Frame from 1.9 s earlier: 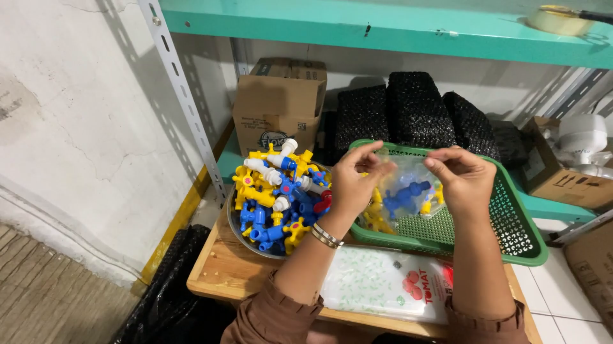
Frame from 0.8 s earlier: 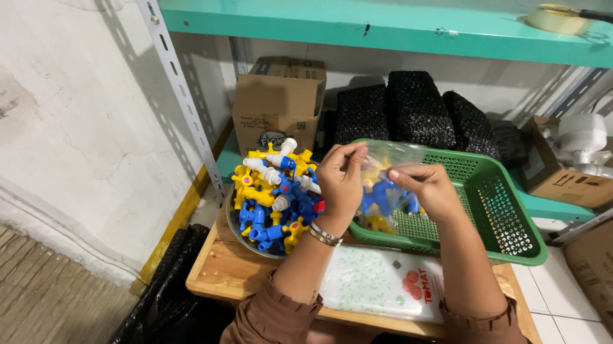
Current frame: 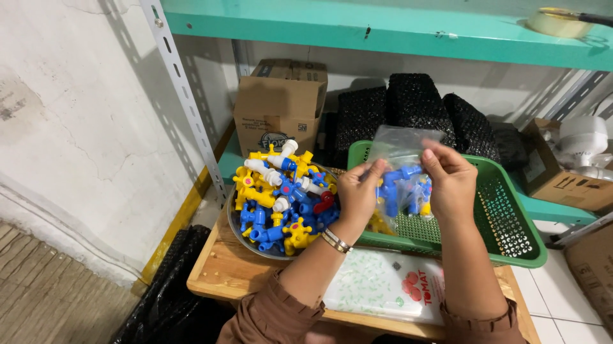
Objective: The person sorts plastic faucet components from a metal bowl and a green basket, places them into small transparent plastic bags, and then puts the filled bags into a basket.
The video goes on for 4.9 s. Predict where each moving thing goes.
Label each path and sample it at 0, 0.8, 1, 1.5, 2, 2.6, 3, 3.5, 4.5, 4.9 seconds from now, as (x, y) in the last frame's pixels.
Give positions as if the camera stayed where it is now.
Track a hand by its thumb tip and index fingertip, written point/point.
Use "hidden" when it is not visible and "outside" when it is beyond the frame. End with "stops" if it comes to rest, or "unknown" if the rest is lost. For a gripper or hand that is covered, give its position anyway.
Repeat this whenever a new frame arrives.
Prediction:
blue faucet in clear bag: (402, 175) (388, 171) (386, 173) (384, 177) (397, 170) (400, 172) (399, 173) (364, 148) (419, 151) (391, 165)
left hand: (385, 157)/(388, 165) (370, 152)/(380, 166) (366, 153)/(375, 169) (358, 149)/(370, 151) (360, 145)/(360, 146) (407, 178)/(393, 166) (408, 175)/(391, 169) (379, 153)/(369, 157) (420, 183)/(416, 171) (392, 155)/(387, 158)
right hand: (424, 152)/(427, 142) (385, 182)/(389, 158) (382, 184)/(386, 167) (380, 178)/(382, 174) (401, 163)/(403, 173) (399, 161)/(402, 171) (420, 155)/(420, 161) (370, 191)/(373, 158) (419, 158)/(418, 158) (391, 170)/(391, 170)

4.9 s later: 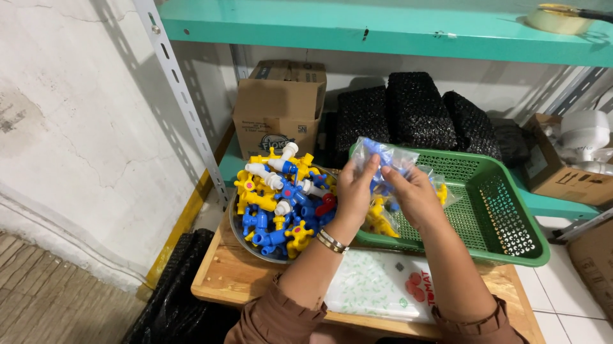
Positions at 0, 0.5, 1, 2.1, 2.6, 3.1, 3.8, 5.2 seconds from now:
blue faucet in clear bag: (383, 164) (370, 157) (454, 153) (439, 193) (434, 193) (438, 195) (436, 194) (414, 193)
bagged blue and yellow faucets: (438, 191) (438, 191) (438, 191) (393, 177) (417, 200) (415, 193) (422, 186) (412, 174)
left hand: (384, 154)/(379, 157) (355, 148)/(358, 153) (420, 159)/(407, 142) (418, 186)/(421, 187) (429, 187)/(424, 188) (432, 184)/(412, 159) (400, 188)/(406, 169) (388, 191)/(390, 180)
right hand: (384, 170)/(384, 169) (376, 169)/(378, 158) (463, 151)/(466, 152) (432, 179)/(446, 184) (430, 202)/(428, 192) (438, 178)/(445, 179) (438, 178)/(441, 177) (411, 195)/(416, 182)

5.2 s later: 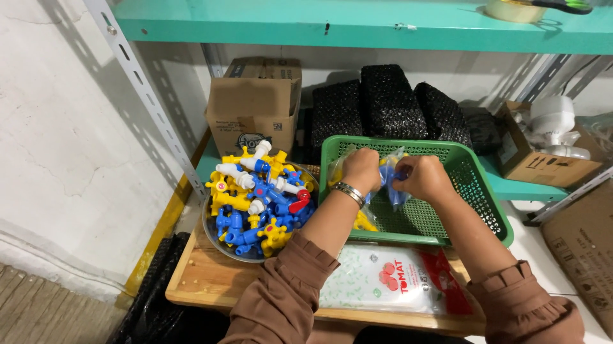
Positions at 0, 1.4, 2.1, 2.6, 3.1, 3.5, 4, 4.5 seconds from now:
blue faucet in clear bag: (396, 183) (385, 190) (401, 185) (388, 185) (367, 186) (367, 186) (367, 186) hidden
bagged blue and yellow faucets: (391, 164) (403, 181) (396, 169) (394, 174) (391, 181) (391, 181) (391, 181) hidden
clear plastic bag: hidden hidden hidden hidden hidden (349, 272) (371, 229) (365, 217)
left hand: (369, 183)/(371, 172) (399, 161)/(395, 154) (391, 176)/(387, 167) (417, 177)/(416, 156) (351, 275)/(352, 260) (350, 279)/(342, 239) (376, 217)/(367, 222) (362, 173)/(368, 163)
right hand: (393, 185)/(397, 173) (422, 152)/(427, 152) (405, 159)/(404, 163) (458, 131)/(446, 126) (367, 268)/(383, 263) (358, 275)/(357, 272) (384, 219)/(382, 212) (372, 171)/(371, 162)

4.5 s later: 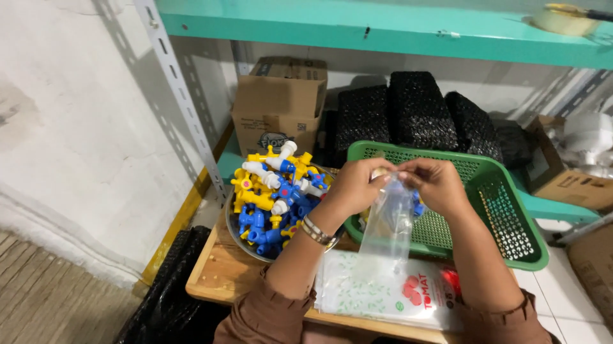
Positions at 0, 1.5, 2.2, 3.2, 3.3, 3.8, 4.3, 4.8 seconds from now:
clear plastic bag: (388, 225) (406, 226) (395, 210) (402, 210) (393, 206) (385, 193) (382, 207) (366, 184)
left hand: (388, 179)/(394, 169) (401, 174)/(400, 181) (386, 170)/(377, 182) (380, 166)/(381, 160) (377, 161)/(379, 156) (360, 144)/(362, 141) (371, 153)/(372, 148) (343, 138)/(345, 134)
right hand: (397, 177)/(397, 168) (411, 175)/(412, 185) (409, 170)/(416, 185) (413, 162)/(420, 148) (410, 162)/(414, 146) (397, 187)/(399, 161) (400, 175)/(403, 151) (401, 162)/(397, 155)

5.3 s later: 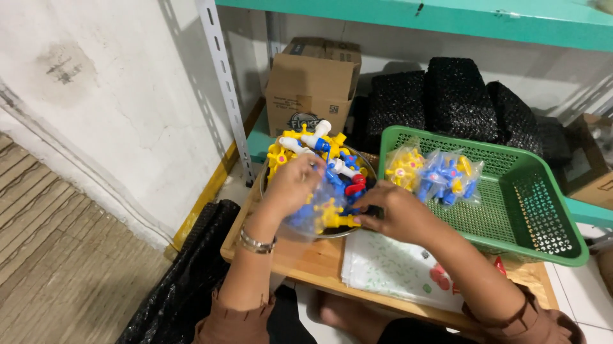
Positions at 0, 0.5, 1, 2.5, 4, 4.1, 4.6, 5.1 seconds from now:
clear plastic bag: (308, 207) (319, 243) (367, 191) (397, 206) (391, 209) (391, 208) (391, 214) (393, 214)
yellow plastic faucet: (335, 217) (341, 214) (432, 144) (448, 152) (427, 194) (427, 193) (421, 191) (422, 195)
left hand: (319, 176)/(326, 170) (333, 216)/(328, 205) (372, 117)/(387, 125) (423, 166)/(423, 164) (428, 186)/(430, 183) (430, 185)/(430, 183) (426, 177)/(427, 174) (426, 175)/(419, 179)
right hand: (356, 223)/(354, 210) (349, 222)/(345, 211) (447, 150)/(448, 143) (469, 153)/(467, 147) (437, 180)/(432, 180) (437, 180)/(432, 180) (435, 180)/(430, 178) (436, 191)/(435, 192)

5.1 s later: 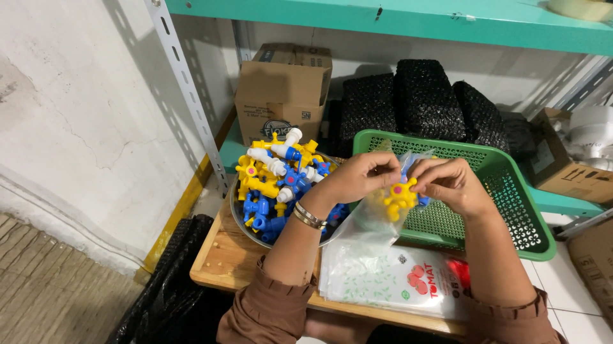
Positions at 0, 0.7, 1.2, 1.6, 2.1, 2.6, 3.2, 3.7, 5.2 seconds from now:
clear plastic bag: (374, 218) (371, 210) (368, 209) (368, 196) (427, 167) (430, 167) (420, 174) (422, 167) (424, 166)
yellow plastic faucet: (400, 197) (391, 198) (375, 206) (361, 216) (418, 192) (411, 185) (396, 182) (395, 169) (403, 163)
left hand: (403, 177)/(397, 182) (399, 161)/(396, 171) (383, 143)/(386, 152) (378, 136)/(382, 142) (418, 208)/(417, 179) (407, 190)/(409, 167) (393, 179)/(397, 153) (392, 161)/(387, 144) (372, 139)/(392, 136)
right hand: (414, 192)/(413, 193) (404, 189)/(412, 166) (405, 169)/(387, 184) (388, 190)/(386, 189) (452, 148)/(450, 150) (472, 147)/(477, 150) (470, 151)/(471, 148) (465, 166)/(465, 151) (440, 162)/(436, 151)

